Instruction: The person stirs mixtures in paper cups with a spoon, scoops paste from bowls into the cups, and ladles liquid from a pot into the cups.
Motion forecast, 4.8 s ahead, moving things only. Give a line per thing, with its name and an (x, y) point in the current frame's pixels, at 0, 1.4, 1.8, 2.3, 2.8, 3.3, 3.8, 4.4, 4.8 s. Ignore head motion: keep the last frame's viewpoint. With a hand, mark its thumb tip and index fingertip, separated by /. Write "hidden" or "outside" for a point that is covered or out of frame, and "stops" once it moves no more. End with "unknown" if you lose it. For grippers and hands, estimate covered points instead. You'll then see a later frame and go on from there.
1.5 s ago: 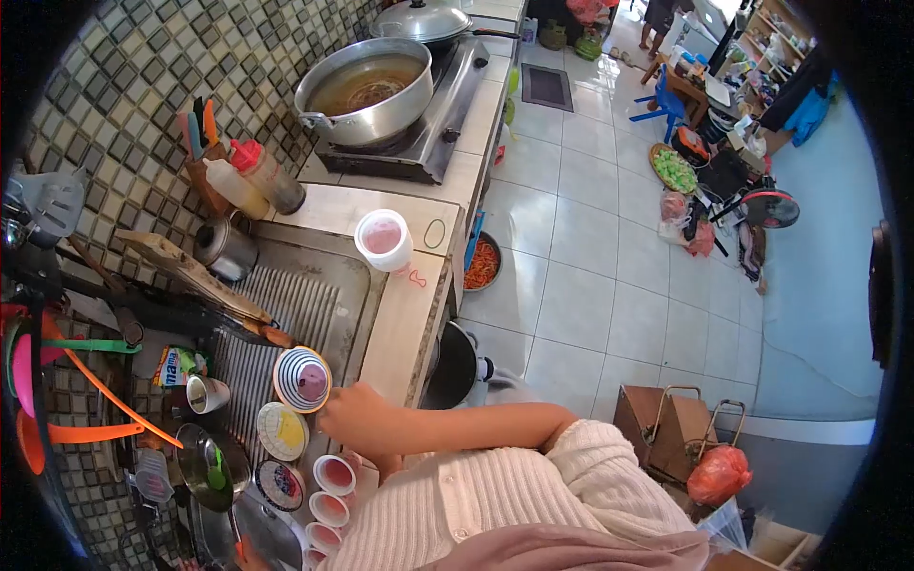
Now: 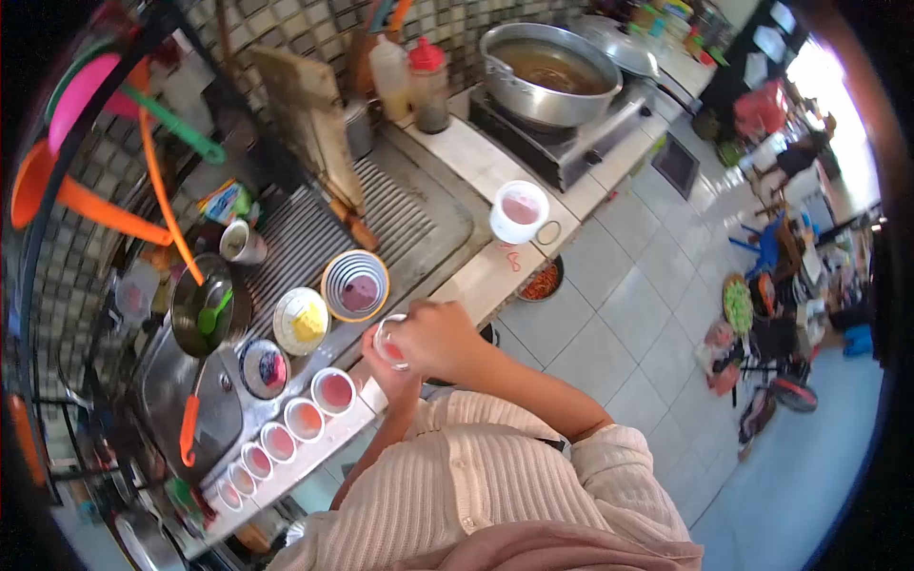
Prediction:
white paper cup with red mixture: (393, 343) (390, 346) (386, 350) (376, 356) stops
left hand: (423, 348)/(372, 327) (419, 343)/(369, 340) (414, 346)/(366, 344) (408, 350)/(349, 351) (415, 403)/(372, 386) (396, 425)/(378, 406) (384, 444)/(371, 420) (379, 452)/(372, 426) (372, 451)/(366, 425)
right hand: (401, 352)/(404, 340) (388, 346)/(381, 341) (384, 345)/(383, 342) (390, 304)/(372, 278) (415, 301)/(380, 291) (398, 314)/(378, 299) (405, 294)/(393, 295) (399, 336)/(387, 331) (399, 341)/(383, 334)

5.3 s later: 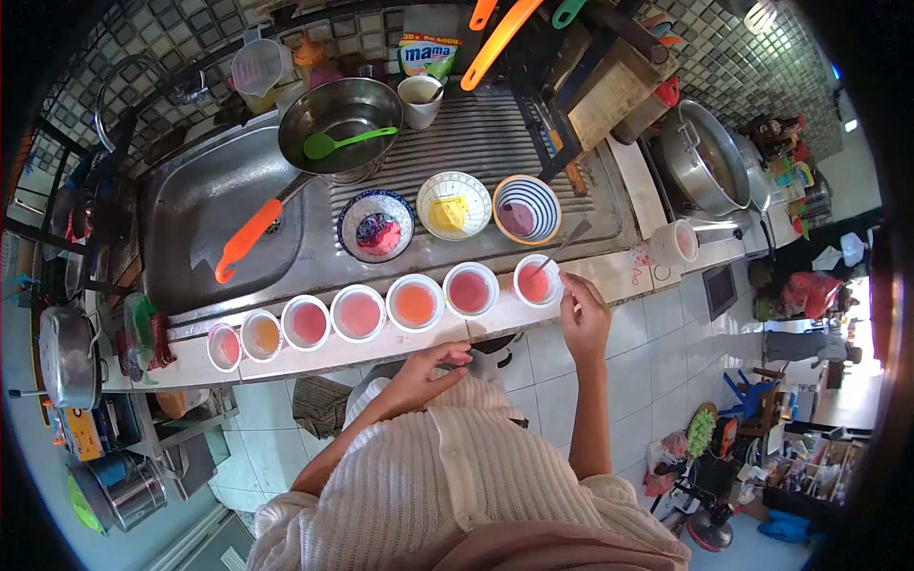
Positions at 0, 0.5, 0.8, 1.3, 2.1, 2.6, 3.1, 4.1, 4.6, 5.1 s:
right hand: (568, 292)/(565, 276) (560, 310)/(564, 291) (584, 295)/(581, 282) (560, 254)/(530, 218) (588, 260)/(576, 245) (574, 312)/(567, 281) (573, 323)/(569, 289) (561, 248)/(540, 221) (575, 253)/(560, 237) (577, 319)/(570, 295)

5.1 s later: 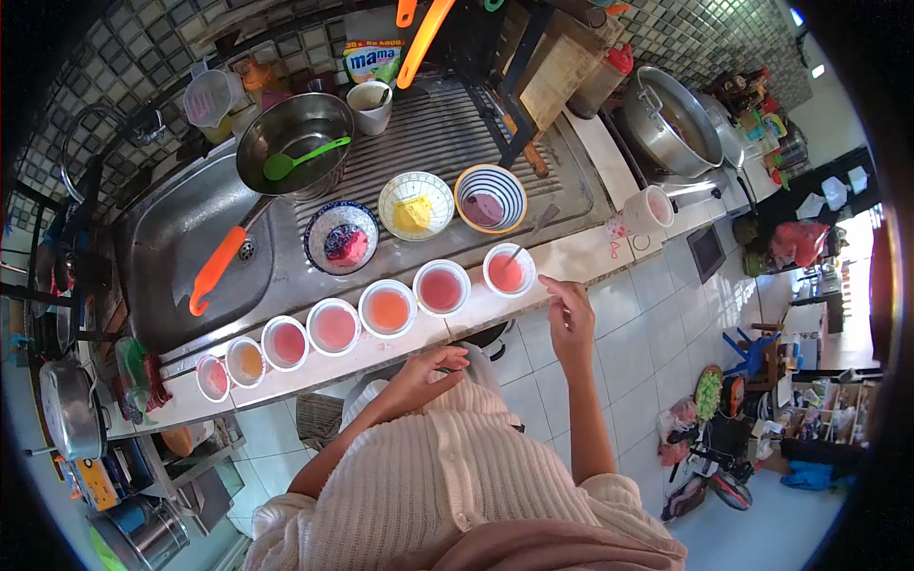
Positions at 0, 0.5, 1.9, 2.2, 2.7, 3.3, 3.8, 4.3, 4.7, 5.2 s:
right hand: (556, 302)/(544, 278) (544, 313)/(536, 281) (529, 231)/(499, 206) (529, 232)/(505, 210) (572, 268)/(555, 247) (542, 324)/(534, 287) (529, 336)/(518, 298) (543, 323)/(533, 289) (533, 313)/(527, 292) (539, 278)/(545, 279)

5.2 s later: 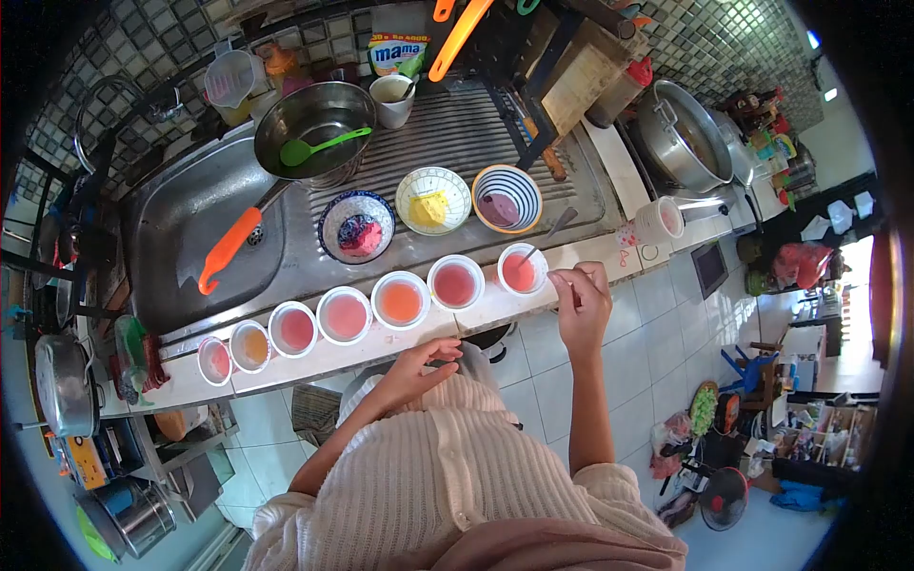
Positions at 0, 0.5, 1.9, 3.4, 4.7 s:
metal spoon: (547, 236) (547, 236) (527, 270) (528, 266) (526, 258)
right hand: (553, 279)/(558, 280) (555, 220)/(561, 211) (529, 268)/(522, 266) (533, 265)/(527, 265) (530, 257)/(526, 257)

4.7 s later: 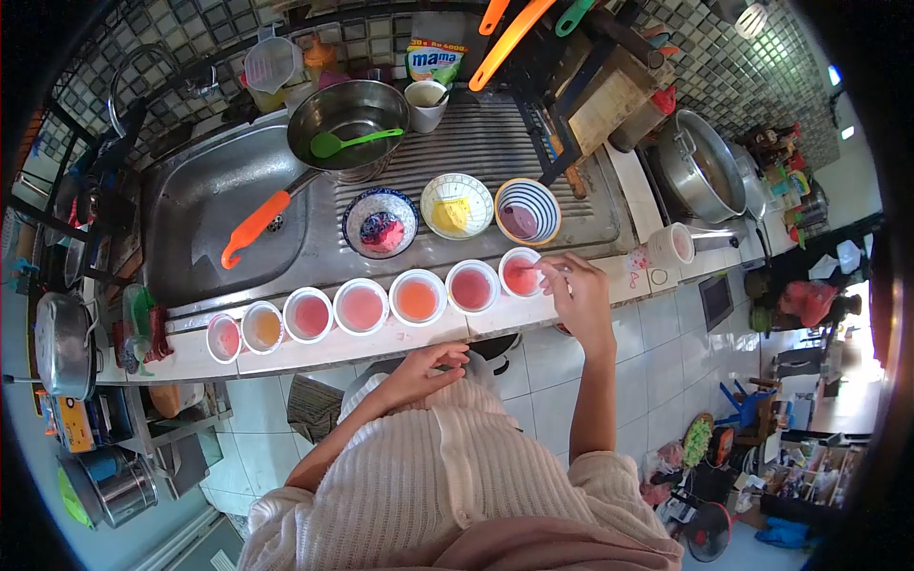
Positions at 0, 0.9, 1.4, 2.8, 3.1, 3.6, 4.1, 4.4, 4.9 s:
left hand: (460, 374)/(467, 349) (462, 373)/(468, 348) (461, 373)/(467, 351) (422, 381)/(422, 380) (407, 384)/(405, 381) (351, 352)/(362, 352) (351, 335)/(364, 341) stops

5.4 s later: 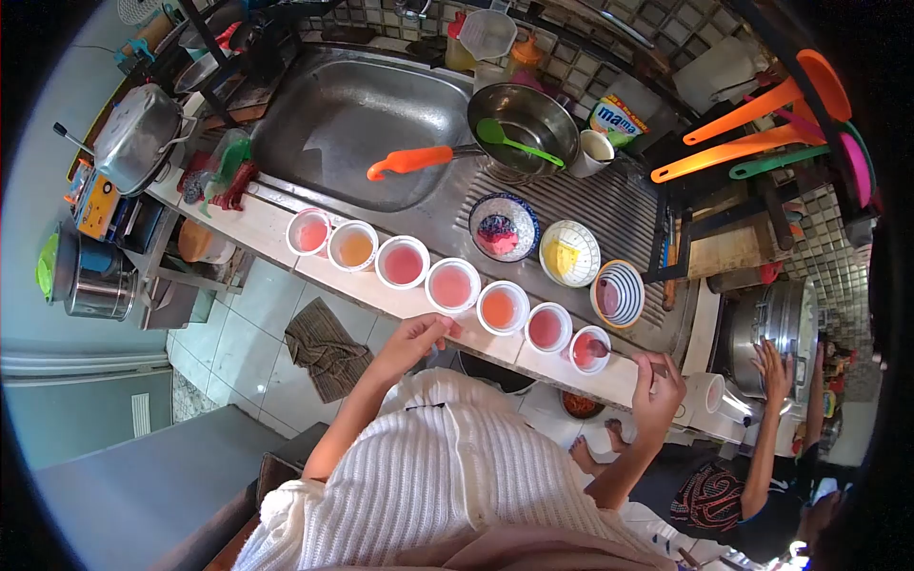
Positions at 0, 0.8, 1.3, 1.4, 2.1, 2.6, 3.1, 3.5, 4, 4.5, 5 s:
white paper cup with orange mixture: (501, 307) (501, 307) (501, 307) (501, 307) (501, 307) (501, 307) (501, 307) (501, 307) (511, 310) (527, 283) (462, 97)
metal spoon: (626, 354) (657, 361) (515, 312) (514, 313) (522, 304) (522, 308) (533, 291) (535, 279) (535, 279) (502, 166) (448, 34)
small green plastic ladle: (516, 143) (516, 143) (516, 143) (516, 143) (516, 143) (516, 143) (516, 143) (516, 143) (519, 137) (538, 130) (534, 121)
left hand: (447, 319)/(457, 330) (491, 326)/(496, 345) (491, 325)/(497, 346) (490, 325)/(496, 346) (492, 327)/(501, 348) (493, 325)/(501, 348) (492, 325)/(501, 348) (494, 362)/(485, 354) (496, 338)/(509, 278) (522, 315)/(528, 246) (485, 121)/(449, 64)
right hand: (643, 357)/(640, 357) (683, 367)/(666, 367) (509, 310)/(507, 305) (507, 313)/(506, 309) (524, 303)/(521, 302) (525, 304)/(521, 303) (557, 281)/(559, 265) (567, 168)/(567, 159) (551, 155)/(558, 150) (555, 118)/(560, 125) (578, 107)/(571, 111)

